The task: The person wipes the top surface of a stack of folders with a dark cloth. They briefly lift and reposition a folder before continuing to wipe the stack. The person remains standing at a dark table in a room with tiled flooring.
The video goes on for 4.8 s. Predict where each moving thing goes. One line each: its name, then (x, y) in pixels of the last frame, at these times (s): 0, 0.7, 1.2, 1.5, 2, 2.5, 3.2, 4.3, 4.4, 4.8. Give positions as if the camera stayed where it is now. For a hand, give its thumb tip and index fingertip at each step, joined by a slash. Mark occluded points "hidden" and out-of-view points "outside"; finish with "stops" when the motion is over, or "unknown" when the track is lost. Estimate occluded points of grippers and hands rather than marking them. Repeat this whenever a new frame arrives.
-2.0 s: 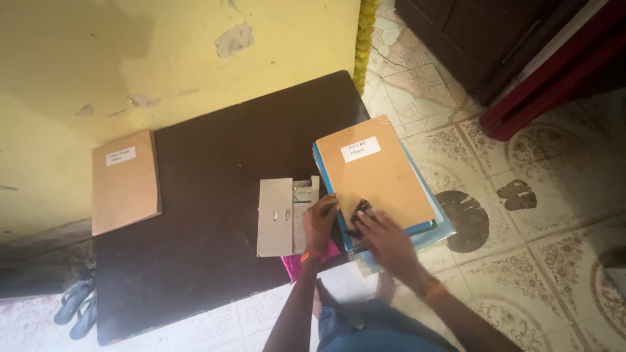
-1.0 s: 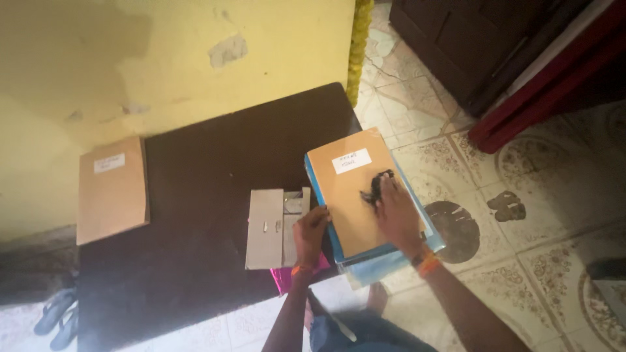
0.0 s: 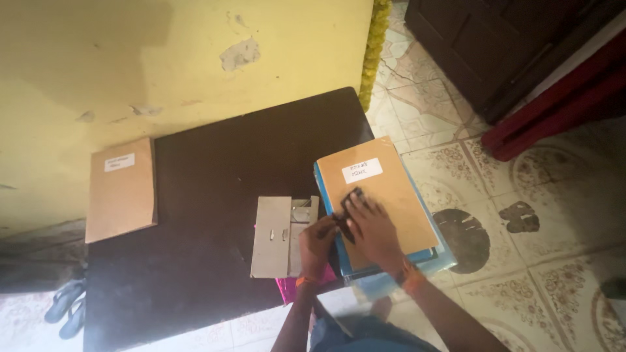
dark checked cloth: (350, 208) (340, 197) (335, 190) (327, 177) (343, 168) (340, 215) (337, 190) (381, 180) (378, 177) (349, 223)
right hand: (351, 222)/(349, 201) (336, 213)/(330, 193) (337, 209)/(328, 183) (330, 181)/(327, 163) (341, 170)/(344, 151) (339, 231)/(335, 215) (339, 196)/(339, 173) (382, 190)/(376, 178) (374, 185)/(372, 173) (355, 238)/(348, 219)

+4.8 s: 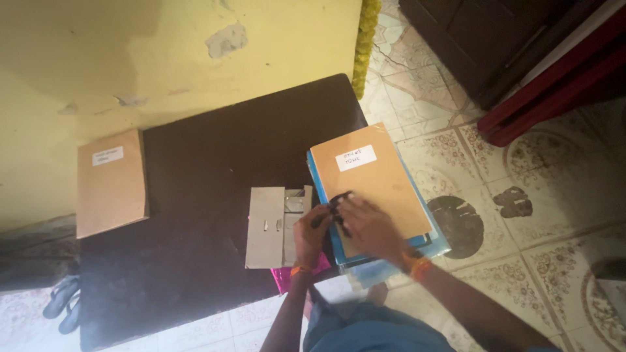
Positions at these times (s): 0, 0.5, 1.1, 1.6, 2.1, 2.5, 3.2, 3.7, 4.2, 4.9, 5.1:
dark checked cloth: (340, 208) (339, 150) (364, 136) (322, 167) (318, 165) (324, 177) (313, 162) (340, 154) (347, 224) (355, 229) (386, 219)
right hand: (347, 223)/(339, 204) (341, 156)/(342, 138) (364, 143)/(371, 122) (328, 189)/(319, 166) (323, 186)/(316, 161) (329, 195)/(323, 173) (316, 164)/(315, 142) (342, 159)/(346, 139) (351, 240)/(347, 217) (352, 247)/(358, 217) (378, 223)/(400, 196)

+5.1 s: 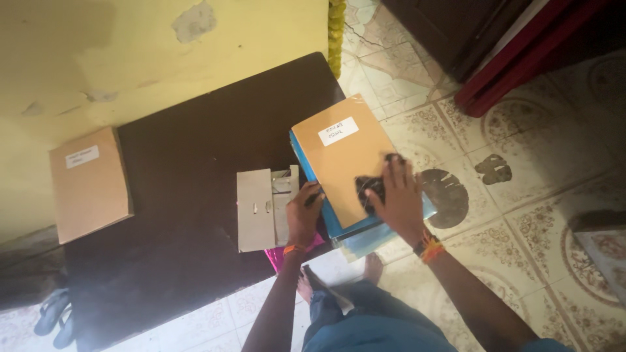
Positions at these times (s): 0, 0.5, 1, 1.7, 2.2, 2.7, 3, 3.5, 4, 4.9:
dark checked cloth: (374, 188) (351, 209) (339, 202) (332, 197) (361, 162) (342, 206) (359, 160) (349, 179) (367, 163) (337, 148)
right hand: (366, 193)/(385, 164) (352, 218)/(353, 191) (336, 206)/(348, 179) (337, 201)/(334, 181) (360, 166)/(366, 143) (344, 209)/(336, 191) (354, 160)/(364, 134) (354, 188)/(347, 174) (372, 170)/(370, 152) (337, 171)/(339, 147)

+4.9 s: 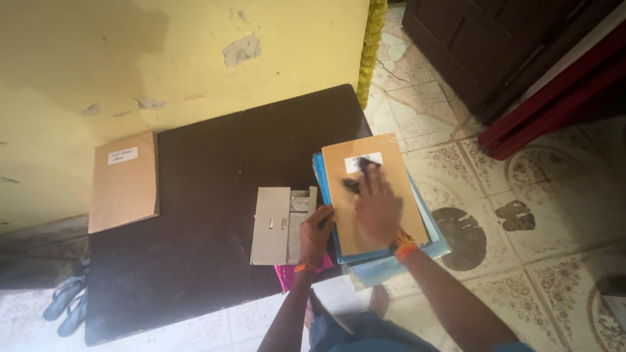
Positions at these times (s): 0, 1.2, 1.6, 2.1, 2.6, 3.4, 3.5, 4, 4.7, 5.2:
dark checked cloth: (359, 178) (369, 214) (344, 216) (384, 203) (367, 219) (385, 207) (374, 208) (379, 203) (388, 190) (363, 215)
right hand: (356, 201)/(360, 177) (375, 225)/(368, 209) (347, 231)/(349, 206) (386, 203)/(385, 190) (369, 235)/(379, 208) (371, 225)/(385, 201) (361, 226)/(373, 202) (381, 216)/(388, 195) (389, 204)/(384, 190) (370, 232)/(364, 213)

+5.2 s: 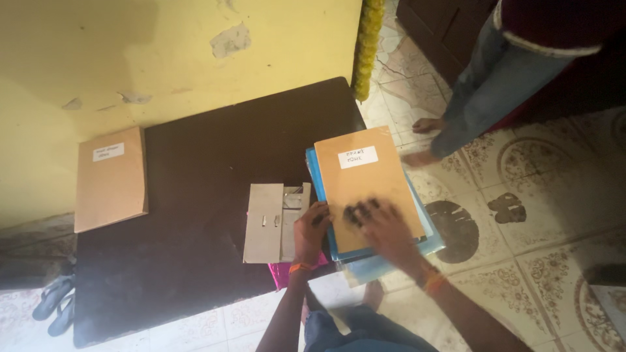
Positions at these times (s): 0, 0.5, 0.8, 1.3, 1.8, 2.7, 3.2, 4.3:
dark checked cloth: (359, 212) (347, 215) (370, 204) (346, 217) (361, 193) (351, 217) (348, 218) (344, 190)
right hand: (366, 229)/(360, 210) (360, 238)/(349, 216) (383, 223)/(371, 204) (349, 243)/(340, 220) (357, 215)/(359, 193) (365, 228)/(356, 214) (356, 231)/(353, 223) (340, 208)/(339, 187)

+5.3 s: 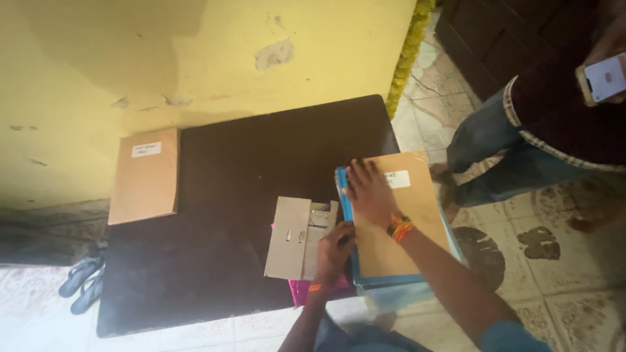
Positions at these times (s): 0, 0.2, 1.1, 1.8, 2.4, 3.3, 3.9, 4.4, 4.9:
dark checked cloth: (356, 171) (394, 158) (361, 231) (366, 216) (361, 186) (391, 168) (362, 236) (359, 214) (409, 232)
right hand: (348, 190)/(351, 168) (386, 166)/(399, 145) (363, 251)/(358, 228) (370, 225)/(364, 203) (359, 189)/(357, 169) (389, 165)/(401, 147) (362, 257)/(361, 230) (354, 230)/(359, 206) (397, 244)/(419, 216)

